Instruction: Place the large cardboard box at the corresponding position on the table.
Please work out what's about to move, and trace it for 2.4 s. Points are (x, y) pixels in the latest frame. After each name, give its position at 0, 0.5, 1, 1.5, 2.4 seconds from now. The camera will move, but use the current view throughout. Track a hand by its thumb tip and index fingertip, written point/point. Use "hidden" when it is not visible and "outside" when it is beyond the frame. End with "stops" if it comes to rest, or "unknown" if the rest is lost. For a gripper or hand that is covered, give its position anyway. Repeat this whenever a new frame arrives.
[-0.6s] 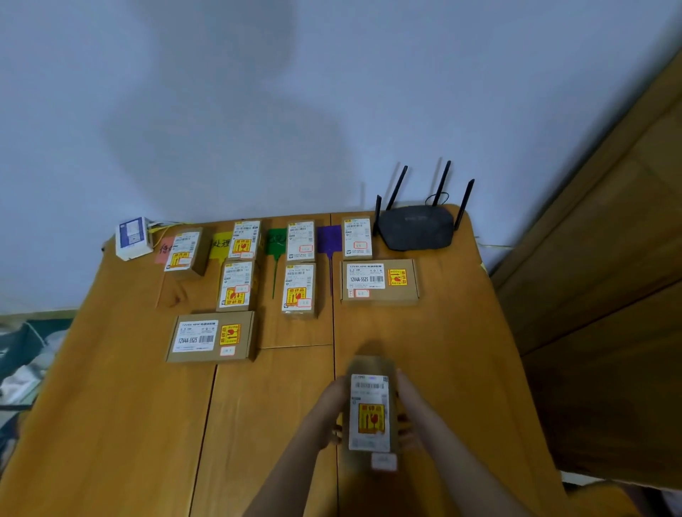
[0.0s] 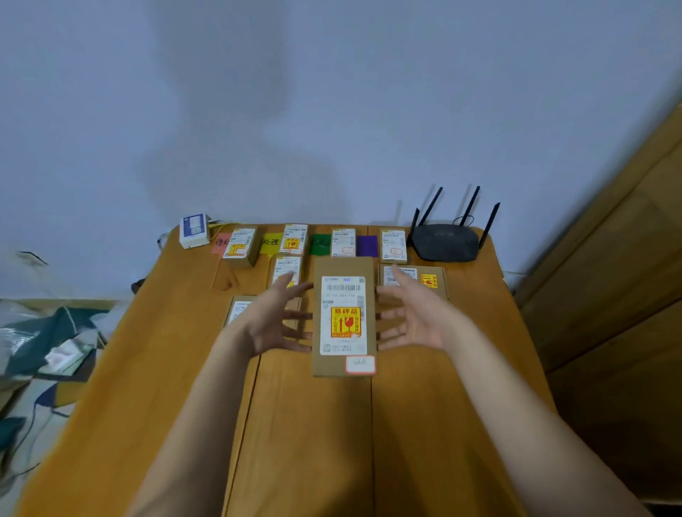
long cardboard box with white label and yellow fragile sticker: (344, 317) (201, 273) (137, 228) (198, 254) (331, 333)
left hand: (299, 272)/(313, 284) (109, 213)/(168, 237) (1, 153)/(101, 195) (114, 194)/(173, 220) (332, 309)/(323, 320)
right hand: (387, 264)/(374, 289) (265, 194)/(252, 239) (205, 140)/(206, 194) (257, 184)/(250, 225) (360, 298)/(356, 323)

